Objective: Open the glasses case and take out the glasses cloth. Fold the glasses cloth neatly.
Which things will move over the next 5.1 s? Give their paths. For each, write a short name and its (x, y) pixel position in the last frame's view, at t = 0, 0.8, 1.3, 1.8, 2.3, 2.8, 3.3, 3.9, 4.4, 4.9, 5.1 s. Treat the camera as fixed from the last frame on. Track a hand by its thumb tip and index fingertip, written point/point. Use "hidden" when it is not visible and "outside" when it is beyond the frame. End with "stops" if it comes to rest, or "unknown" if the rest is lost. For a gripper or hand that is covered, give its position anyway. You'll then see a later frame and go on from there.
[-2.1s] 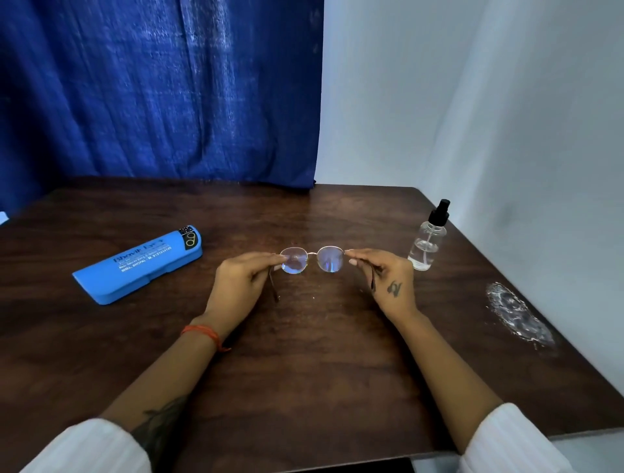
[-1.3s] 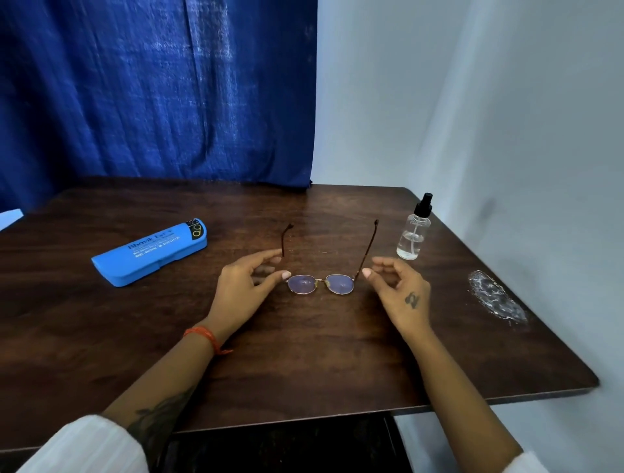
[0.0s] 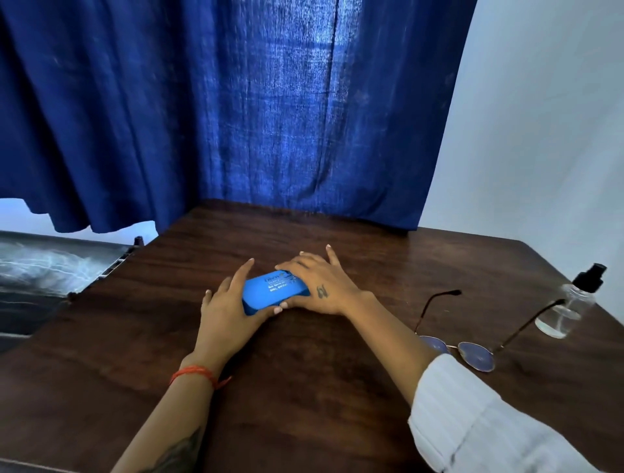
blue glasses case: (283, 289) (326, 335) (329, 330) (320, 320) (316, 315) (320, 319) stops
yellow glasses cloth: hidden hidden (334, 344) (313, 330) (310, 322) (412, 391) (432, 382) (427, 410) (424, 415) (416, 426) (414, 428)
left hand: (280, 306)/(249, 257) (323, 369)/(311, 313) (318, 370)/(295, 279) (315, 354)/(292, 275) (311, 350)/(287, 273) (398, 374)/(388, 319) (395, 374)/(409, 378) (400, 405)/(409, 382) (414, 412)/(410, 381) (417, 385)/(422, 358) (420, 397)/(426, 378)
right hand: (280, 301)/(277, 263) (333, 345)/(335, 314) (323, 295)/(324, 291) (341, 316)/(330, 312) (340, 314)/(340, 309) (413, 381)/(412, 363) (454, 390)/(456, 381) (462, 393)/(473, 396) (435, 373)/(439, 355) (437, 385)/(435, 375) (426, 405)/(426, 387)

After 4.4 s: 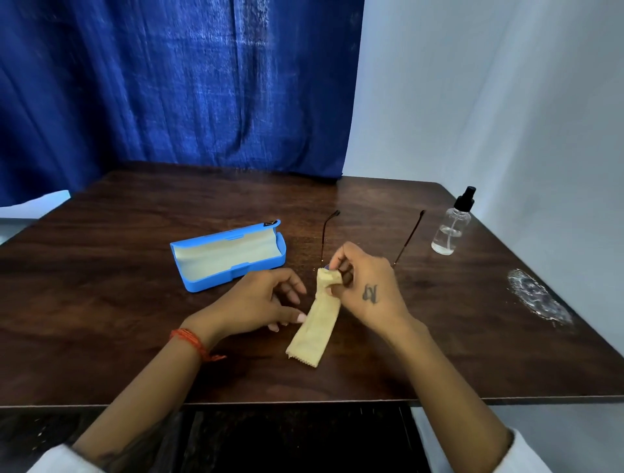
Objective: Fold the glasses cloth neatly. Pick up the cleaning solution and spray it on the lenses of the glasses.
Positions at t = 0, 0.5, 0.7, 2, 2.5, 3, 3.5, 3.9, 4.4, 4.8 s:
metal-framed glasses: (361, 257) (361, 257) (361, 257) (361, 257) (361, 257) (361, 257) (361, 257) (363, 268) (371, 243) (369, 228)
yellow glasses cloth: (318, 320) (314, 331) (313, 334) (323, 322) stops
clear spray bottle with black cap: (452, 224) (452, 224) (452, 224) (452, 224) (452, 224) (452, 224) (456, 223) (474, 258) (432, 283) (397, 254)
left hand: (307, 318)/(308, 296) (315, 299)/(323, 279) (319, 309)/(326, 294) (294, 320)/(315, 316) (345, 317)/(354, 289) (341, 256)/(313, 203) (331, 266)/(336, 229) (330, 266)/(331, 257) (339, 238)/(342, 233) (336, 231)/(335, 229)
right hand: (330, 287)/(330, 271) (330, 296)/(331, 289) (323, 314)/(324, 301) (350, 319)/(328, 315) (367, 320)/(362, 303) (456, 224)/(486, 196) (442, 225)/(457, 208) (461, 249)/(467, 235) (400, 271)/(443, 210) (379, 262)/(392, 205)

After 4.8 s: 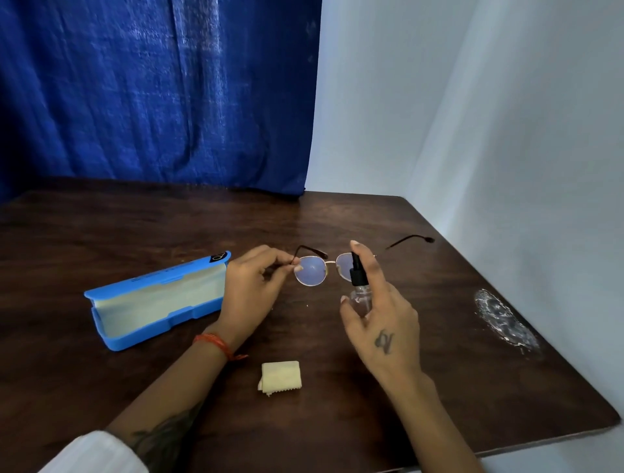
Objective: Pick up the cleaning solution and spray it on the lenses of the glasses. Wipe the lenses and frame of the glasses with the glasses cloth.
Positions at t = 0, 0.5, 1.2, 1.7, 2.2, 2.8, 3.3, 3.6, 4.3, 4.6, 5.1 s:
metal-framed glasses: (331, 263) (336, 265) (332, 261) (330, 261) (328, 262) (323, 262) (313, 268) (326, 268) (327, 270) (328, 265) (327, 265)
yellow glasses cloth: (281, 376) (281, 376) (281, 376) (281, 376) (281, 376) (280, 382) (320, 265) (305, 273) (306, 279) (311, 268) (312, 274)
clear spray bottle with black cap: (362, 295) (355, 297) (395, 300) (414, 263) (406, 268) stops
right hand: (342, 300)/(354, 239) (339, 298)/(349, 239) (367, 289)/(400, 243) (399, 260)/(422, 231) (391, 271)/(428, 242) (269, 384)/(255, 363) (321, 265)/(319, 254) (306, 291)/(307, 265) (306, 290)/(305, 277) (307, 285)/(309, 264) (310, 284)/(313, 269)

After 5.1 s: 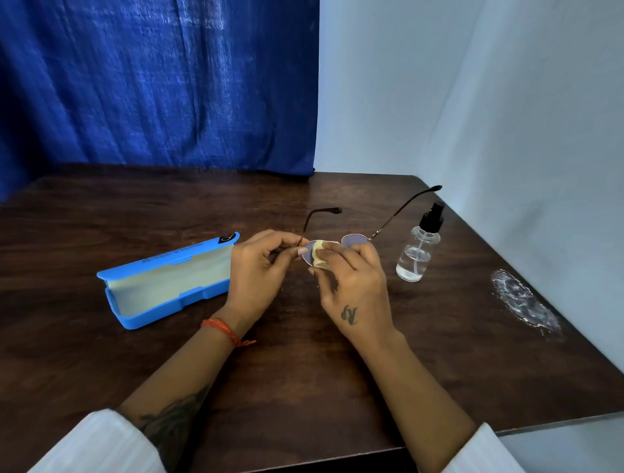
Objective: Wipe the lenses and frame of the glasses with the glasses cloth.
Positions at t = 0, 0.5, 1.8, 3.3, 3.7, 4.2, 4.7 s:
right hand: (320, 263)/(323, 249) (329, 266)/(321, 257) (315, 265)/(322, 261) (327, 270)/(313, 256) (327, 255)/(318, 245) stops

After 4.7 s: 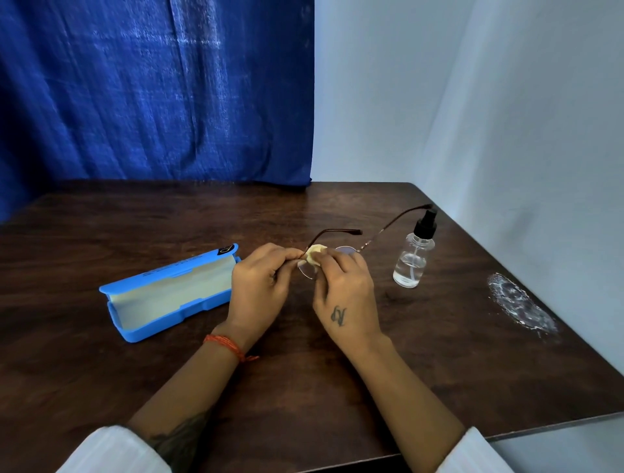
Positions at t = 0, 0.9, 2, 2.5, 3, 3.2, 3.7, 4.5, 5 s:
metal-framed glasses: (330, 254) (324, 257) (321, 257) (328, 256) (313, 264) (303, 260) (295, 257) stops
yellow glasses cloth: (315, 255) (312, 260) (359, 265) (362, 269) (351, 273) (346, 265) (321, 261) (324, 267) (317, 267)
left hand: (294, 259)/(299, 252) (285, 252)/(290, 241) (279, 240)/(282, 230) (286, 271)/(285, 235) (315, 266)/(316, 261) (308, 259)/(310, 255) (298, 254)/(303, 247) (299, 254)/(304, 249) (294, 253)/(301, 247)
right hand: (318, 269)/(312, 256) (320, 278)/(312, 265) (372, 239)/(360, 257) (379, 241)/(367, 259) (359, 244)/(348, 260) (349, 245)/(367, 246) (336, 272)/(322, 257) (345, 279)/(326, 272) (333, 276)/(318, 264)

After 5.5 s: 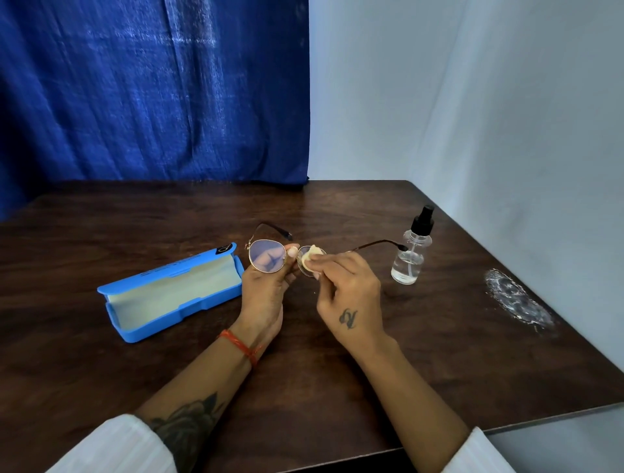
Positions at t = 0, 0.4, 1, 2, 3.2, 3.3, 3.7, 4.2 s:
yellow glasses cloth: (312, 257) (314, 249) (313, 253) (312, 259) (298, 266) (301, 269) (308, 265) (313, 261)
right hand: (329, 273)/(309, 257) (327, 265)/(314, 245) (327, 270)/(311, 247) (329, 273)/(307, 254) (316, 279)/(293, 265) (321, 282)/(297, 273) (324, 269)/(307, 254) (325, 271)/(310, 257)

